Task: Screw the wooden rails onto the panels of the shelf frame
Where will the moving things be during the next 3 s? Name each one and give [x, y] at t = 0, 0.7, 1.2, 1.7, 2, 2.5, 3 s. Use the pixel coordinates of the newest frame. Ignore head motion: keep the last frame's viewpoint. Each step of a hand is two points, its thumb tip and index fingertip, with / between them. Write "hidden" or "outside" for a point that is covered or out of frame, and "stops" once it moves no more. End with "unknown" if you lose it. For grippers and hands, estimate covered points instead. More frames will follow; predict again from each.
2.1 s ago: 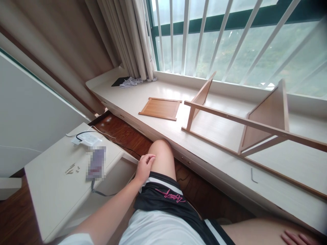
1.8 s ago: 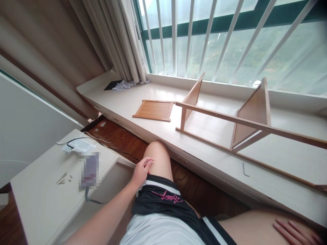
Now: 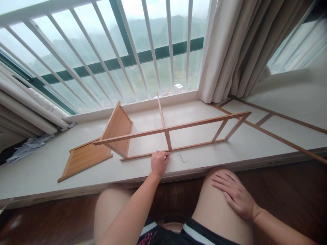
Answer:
left hand: [168, 155]/[169, 157] [168, 156]/[168, 159] [169, 156]/[169, 158] [168, 155]/[169, 157] [169, 154]/[169, 155] [168, 153]/[167, 148] [169, 153]/[167, 150]

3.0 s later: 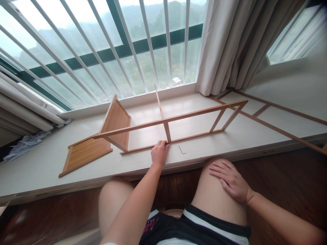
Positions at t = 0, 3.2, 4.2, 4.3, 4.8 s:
right hand: [221, 180]/[209, 174] [172, 235]/[168, 226] [203, 211]/[198, 193] [217, 212]/[211, 193] [240, 213]/[235, 205]

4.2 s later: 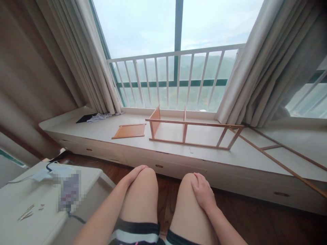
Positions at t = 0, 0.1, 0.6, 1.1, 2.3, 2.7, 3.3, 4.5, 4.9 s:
small metal L-shaped hex key: [190, 150] [190, 150] [190, 150] [190, 150] [184, 149] [182, 148] [182, 148] [182, 154] [180, 154]
small metal screw: hidden hidden hidden [180, 140] hidden [182, 145] [182, 145] [182, 150] [182, 150]
left hand: [146, 166]/[150, 170] [137, 166]/[141, 168] [143, 165]/[145, 164] [178, 142]/[180, 141] [181, 145]/[182, 145] [181, 145]/[182, 144] [180, 144]/[181, 144] [180, 149]/[181, 150] [180, 149]/[181, 150]
right hand: [194, 182]/[194, 175] [204, 185]/[204, 178] [218, 186]/[218, 186] [190, 153]/[192, 152] [184, 151]/[184, 154] [184, 151]/[183, 152] [184, 151]/[183, 152] [183, 158]/[183, 160] [180, 155]/[180, 160]

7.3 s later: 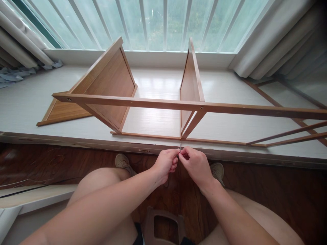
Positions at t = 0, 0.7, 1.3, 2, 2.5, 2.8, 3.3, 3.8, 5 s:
left hand: [181, 151]/[178, 157] [183, 150]/[183, 153] [184, 151]/[180, 155] [184, 150]/[180, 155] [184, 149]/[179, 155] [184, 150]/[179, 156] [184, 150]/[180, 156] [183, 151]/[182, 156] [182, 152]/[184, 154]
right hand: [181, 154]/[183, 158] [183, 154]/[187, 159] [181, 155]/[182, 161] [182, 154]/[182, 160] [178, 154]/[179, 163] [178, 155]/[178, 164] [179, 155]/[178, 164] [181, 156]/[183, 161] [182, 155]/[187, 159]

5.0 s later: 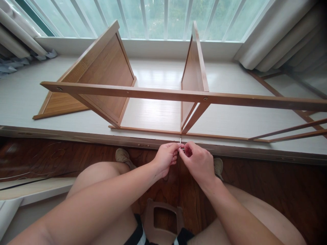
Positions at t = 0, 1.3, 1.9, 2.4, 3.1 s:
right hand: [182, 150]/[187, 154] [183, 149]/[183, 150] [181, 150]/[182, 159] [180, 150]/[182, 157] [182, 150]/[186, 153]

